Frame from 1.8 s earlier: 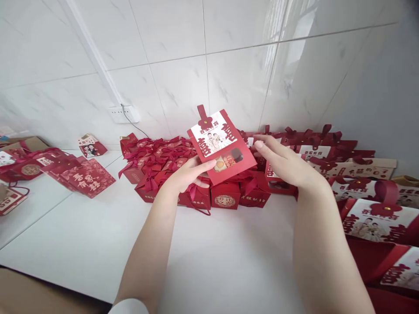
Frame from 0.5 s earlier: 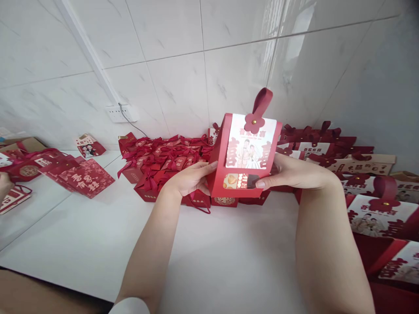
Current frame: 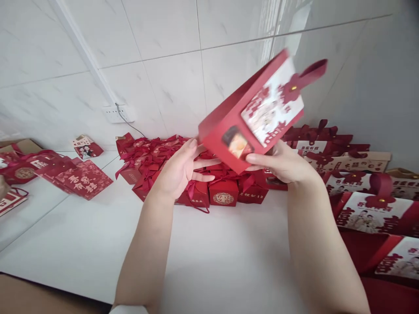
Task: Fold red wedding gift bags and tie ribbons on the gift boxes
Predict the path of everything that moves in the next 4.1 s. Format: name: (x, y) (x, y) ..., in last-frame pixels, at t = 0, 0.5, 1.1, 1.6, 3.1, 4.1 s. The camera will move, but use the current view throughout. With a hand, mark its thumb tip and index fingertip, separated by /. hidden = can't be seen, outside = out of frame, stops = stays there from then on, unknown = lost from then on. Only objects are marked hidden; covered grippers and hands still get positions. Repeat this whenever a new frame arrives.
red triangular wedding gift box with white card and loop handle: (252, 115) (242, 131) (244, 147) (235, 148) (228, 159) (218, 145)
left hand: (199, 140)/(214, 135) (208, 148)/(216, 144) (211, 152)/(215, 147) (221, 159)/(223, 153) (212, 152)/(215, 155) (193, 144)/(198, 143)
right hand: (245, 156)/(239, 137) (242, 172)/(235, 148) (245, 171)/(236, 149) (242, 159)/(235, 145) (247, 150)/(263, 161) (237, 166)/(258, 176)

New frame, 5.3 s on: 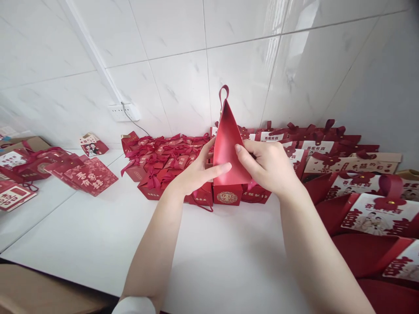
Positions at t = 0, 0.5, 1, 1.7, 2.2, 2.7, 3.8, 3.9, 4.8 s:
red triangular wedding gift box with white card and loop handle: (230, 150) (218, 132) (225, 140) (245, 128) (247, 128) (247, 133) (243, 134) (242, 137) (240, 164)
left hand: (229, 165)/(222, 138) (200, 141)/(215, 138) (204, 141)/(218, 140) (237, 168)/(224, 134) (236, 162)/(225, 151) (235, 160)/(225, 144) (228, 161)/(215, 158) (229, 167)/(216, 164) (225, 173)/(229, 164)
right hand: (237, 147)/(259, 163) (247, 129)/(232, 143) (241, 135)/(244, 156) (268, 123)/(269, 144) (270, 122)/(281, 148) (271, 123)/(283, 146) (264, 124)/(272, 146) unknown

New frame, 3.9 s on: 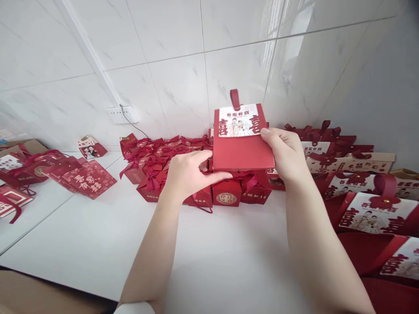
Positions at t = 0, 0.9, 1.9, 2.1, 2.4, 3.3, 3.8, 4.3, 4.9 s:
red triangular wedding gift box with white card and loop handle: (241, 138) (240, 166) (225, 155) (233, 172) (230, 169) (218, 197) (218, 220) (222, 224) (229, 220)
left hand: (229, 168)/(215, 165) (225, 174)/(228, 166) (201, 159)/(217, 155) (207, 157)/(224, 158) (186, 137)/(210, 145) (199, 168)/(192, 194) (199, 201)/(195, 194) (201, 202)/(209, 204) (221, 212)/(217, 204)

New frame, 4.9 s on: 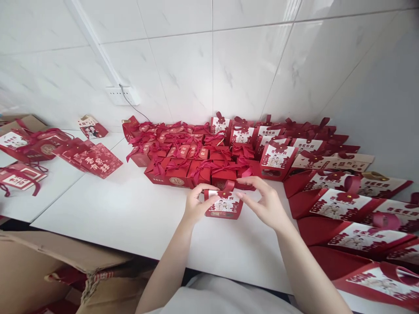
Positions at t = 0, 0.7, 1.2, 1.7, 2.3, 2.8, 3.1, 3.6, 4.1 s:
red triangular wedding gift box with white card and loop handle: (224, 203) (225, 202) (230, 199) (232, 197) (231, 196) (231, 195) (231, 195) (231, 194) (225, 207)
left hand: (218, 197)/(215, 190) (227, 198)/(222, 192) (234, 193)/(230, 190) (230, 189)/(228, 186) (216, 185)/(222, 185) (221, 194)/(213, 195) (217, 190)/(212, 192) (215, 189)/(212, 193) (214, 183)/(217, 189)
right hand: (237, 193)/(238, 185) (228, 188)/(227, 191) (236, 188)/(236, 190) (242, 188)/(240, 187) (249, 187)/(242, 188) (252, 192)/(254, 196) (249, 191)/(251, 193) (249, 188)/(249, 190) (250, 190)/(246, 192)

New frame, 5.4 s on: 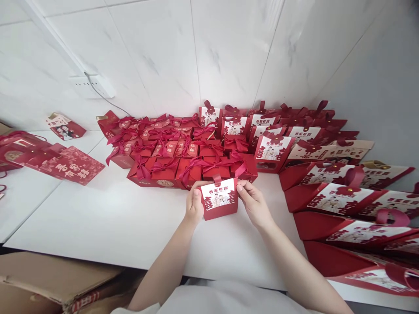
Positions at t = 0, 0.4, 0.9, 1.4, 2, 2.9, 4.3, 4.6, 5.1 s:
red triangular wedding gift box with white card and loop handle: (219, 199) (221, 198) (223, 197) (224, 201) (225, 200) (223, 197) (213, 186) (219, 182) (240, 173)
left hand: (197, 190)/(210, 186) (200, 190)/(196, 193) (203, 190)/(202, 194) (208, 191)/(207, 199) (214, 196)/(208, 202) (220, 201)/(216, 199) (191, 182)/(193, 187) (197, 184)/(202, 185) (211, 203)/(213, 184)
right hand: (238, 185)/(234, 190) (240, 186)/(238, 188) (249, 183)/(247, 189) (241, 183)/(239, 194) (239, 183)/(239, 191) (230, 183)/(228, 186) (233, 190)/(224, 187) (241, 187)/(230, 186) (252, 181)/(241, 176)

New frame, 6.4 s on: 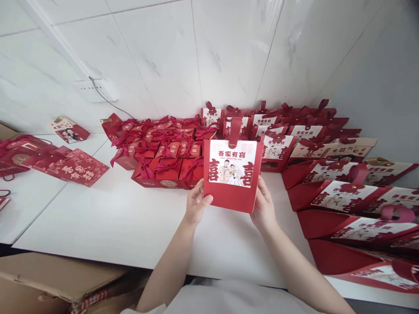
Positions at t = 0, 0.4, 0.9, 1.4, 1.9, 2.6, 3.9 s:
red triangular wedding gift box with white card and loop handle: (232, 175) (228, 171) (228, 171) (222, 175) (226, 180) (220, 187) (236, 201)
left hand: (210, 196)/(213, 190) (212, 195)/(206, 200) (208, 195)/(211, 195) (202, 189)/(205, 194) (204, 189)/(213, 185) (202, 188)/(208, 179) (228, 208)/(219, 216)
right hand: (253, 183)/(246, 174) (244, 191)/(245, 188) (247, 188)/(245, 192) (243, 189)/(244, 191) (247, 186)/(244, 185) (241, 188)/(243, 184) (243, 200)/(254, 217)

